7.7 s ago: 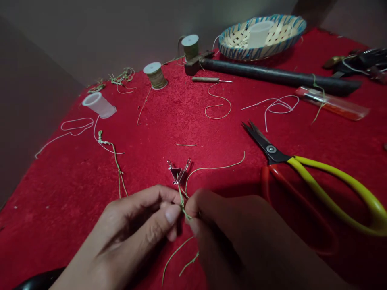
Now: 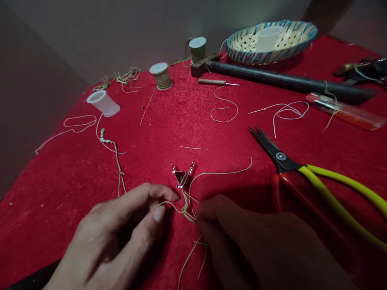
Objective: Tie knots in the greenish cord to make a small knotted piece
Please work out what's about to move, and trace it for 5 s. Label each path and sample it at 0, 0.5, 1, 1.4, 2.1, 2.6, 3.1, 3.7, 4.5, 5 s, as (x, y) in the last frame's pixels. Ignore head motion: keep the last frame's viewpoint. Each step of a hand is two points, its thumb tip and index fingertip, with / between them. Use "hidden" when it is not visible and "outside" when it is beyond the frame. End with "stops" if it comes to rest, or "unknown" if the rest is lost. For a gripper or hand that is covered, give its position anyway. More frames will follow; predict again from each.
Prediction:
greenish knotted cord: (184, 210) (171, 216) (161, 210) (161, 217) (161, 217) hidden hidden hidden hidden hidden

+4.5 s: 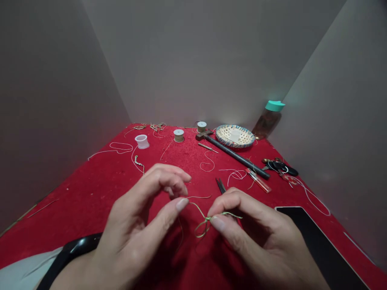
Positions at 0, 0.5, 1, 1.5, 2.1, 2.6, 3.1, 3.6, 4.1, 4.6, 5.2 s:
greenish knotted cord: (207, 219) (205, 214) (205, 217) (202, 214) (203, 211) (202, 212) (201, 213) (204, 209) (202, 213) (200, 214) (210, 207)
left hand: (182, 199)/(189, 200) (191, 217)/(205, 219) (194, 216)/(204, 221) (195, 209)/(193, 221) (200, 203)/(196, 212) (199, 210)/(203, 218) (204, 207)/(201, 213) (192, 210)/(194, 205) (192, 214)/(195, 218) (189, 220)/(198, 224) (194, 204)/(197, 206)
right hand: (215, 213)/(211, 228) (210, 211)/(212, 222) (208, 213)/(210, 220) (206, 212)/(207, 222) (209, 210)/(208, 217) (205, 211)/(204, 220) (205, 212)/(206, 220) (209, 208)/(210, 215) (212, 215)/(206, 216) (215, 218)/(203, 219) (219, 207)/(215, 213)

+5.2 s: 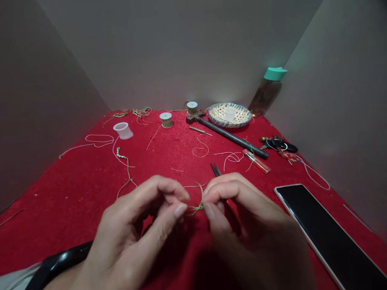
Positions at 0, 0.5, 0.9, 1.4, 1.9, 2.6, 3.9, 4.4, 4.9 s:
greenish knotted cord: (200, 207) (191, 211) (192, 212) (194, 219) (193, 212) (192, 219) (192, 218) (193, 217) (190, 214)
left hand: (181, 204)/(183, 207) (180, 211)/(189, 219) (179, 215)/(183, 229) (181, 220)/(187, 235) (180, 212)/(185, 226) (181, 216)/(187, 229) (193, 216)/(195, 223) (174, 227)/(186, 218) (184, 216)/(187, 229)
right hand: (213, 204)/(206, 216) (200, 208)/(197, 217) (202, 215)/(196, 212) (206, 218)/(203, 226) (204, 210)/(202, 218) (206, 213)/(197, 225) (207, 218)/(200, 230) (203, 217)/(197, 227) (210, 222)/(197, 232)

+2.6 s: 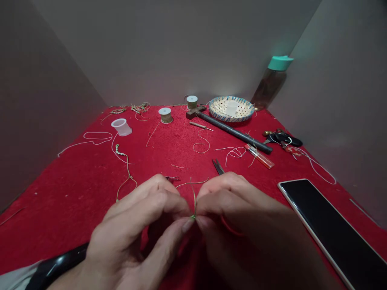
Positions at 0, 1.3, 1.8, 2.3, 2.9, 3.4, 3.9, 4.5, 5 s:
greenish knotted cord: (193, 217) (194, 217) (195, 216) (191, 213) (194, 212) (194, 216) (197, 216) (203, 210) (197, 215)
left hand: (181, 215)/(188, 229) (194, 216)/(196, 223) (174, 226)/(187, 216) (185, 215)/(189, 228) (190, 202)/(188, 224) (178, 209)/(192, 214) (183, 211)/(192, 214) (185, 214)/(186, 222) (189, 214)/(192, 209)
right hand: (208, 211)/(198, 224) (210, 216)/(202, 230) (205, 216)/(199, 226) (213, 221)/(199, 232) (200, 209)/(201, 221) (201, 209)/(199, 220) (203, 209)/(202, 223) (218, 201)/(215, 220) (207, 209)/(202, 221)

